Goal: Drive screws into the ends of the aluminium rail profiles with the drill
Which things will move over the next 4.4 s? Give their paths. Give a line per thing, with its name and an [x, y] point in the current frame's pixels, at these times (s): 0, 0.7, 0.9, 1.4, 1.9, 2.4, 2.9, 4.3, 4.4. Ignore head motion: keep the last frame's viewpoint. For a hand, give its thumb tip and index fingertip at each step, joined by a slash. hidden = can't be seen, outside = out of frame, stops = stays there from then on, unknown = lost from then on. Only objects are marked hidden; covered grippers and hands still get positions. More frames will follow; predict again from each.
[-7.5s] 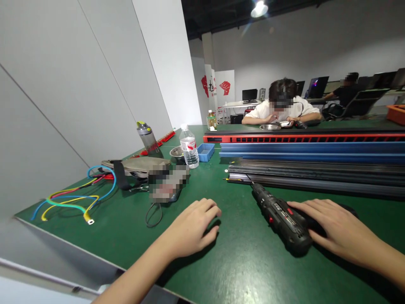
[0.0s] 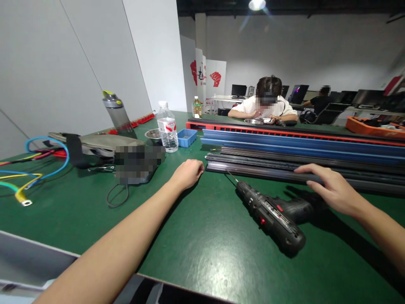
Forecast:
left hand: [199, 172]/[202, 174] [217, 176]/[213, 172] [219, 178]/[215, 174] [221, 177]/[216, 174] [212, 185]/[211, 184] [212, 179]/[210, 181] [214, 178]/[213, 180] [217, 172]/[216, 174] [217, 171]/[216, 174]
right hand: [306, 181]/[294, 174] [280, 202]/[267, 200] stops

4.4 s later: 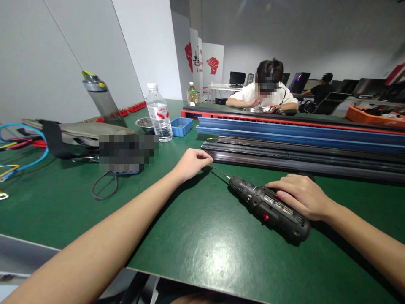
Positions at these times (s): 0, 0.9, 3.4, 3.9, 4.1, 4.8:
dark aluminium rail profile: [301, 164] [301, 164] [298, 167] [297, 167] [296, 167] [292, 167]
left hand: [212, 161]/[212, 164] [212, 163]/[209, 169] [203, 162]/[204, 165] [204, 161]/[205, 163] [205, 159]/[205, 162] [202, 158]/[203, 161]

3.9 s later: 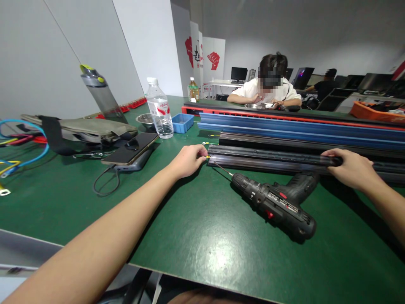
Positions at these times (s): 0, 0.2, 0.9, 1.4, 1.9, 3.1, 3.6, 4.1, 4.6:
black cordless drill: [278, 206] [278, 206] [278, 206] [261, 204] [256, 202] [256, 202] [254, 202] [251, 205] [252, 207]

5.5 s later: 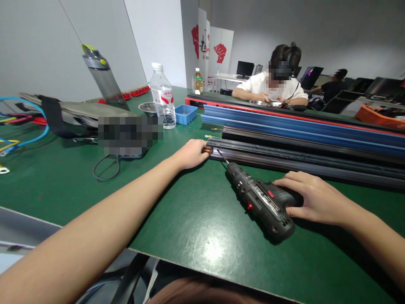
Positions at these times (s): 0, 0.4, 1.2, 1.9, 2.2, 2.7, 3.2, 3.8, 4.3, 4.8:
black cordless drill: [263, 202] [263, 202] [263, 200] [262, 197] [262, 197] [262, 197] [262, 200] [261, 198] [257, 197] [255, 197]
left hand: [208, 153]/[211, 156] [201, 152]/[204, 151] [207, 150]/[204, 151] [210, 151]/[208, 156] [210, 152]/[204, 156] [210, 152]/[207, 157] [202, 145]/[203, 151] [206, 148]/[204, 153] [206, 148]/[205, 151] [206, 148]/[206, 149]
right hand: [281, 205]/[272, 187] [282, 204]/[269, 184] [280, 200]/[263, 181] [278, 197]/[261, 180] [278, 198]/[261, 180] [278, 197]/[261, 179] [280, 202]/[263, 182] [280, 203]/[263, 182] [278, 202]/[260, 181] [275, 203]/[257, 182]

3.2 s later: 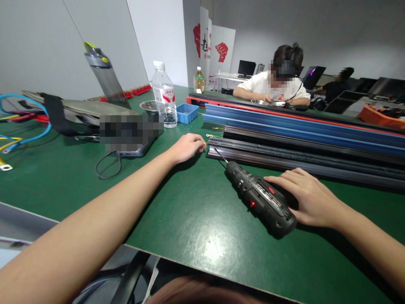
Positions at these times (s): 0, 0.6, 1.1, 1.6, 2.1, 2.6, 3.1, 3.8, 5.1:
black cordless drill: [263, 199] [262, 198] [258, 196] [256, 196] [242, 207] [214, 216] stops
right hand: [281, 202]/[264, 181] [282, 203]/[264, 182] [279, 202]/[261, 181] [276, 203]/[258, 181] [265, 215]/[249, 190] [233, 242]/[238, 222] [232, 243]/[240, 224] [231, 247]/[240, 226] [231, 247]/[240, 225]

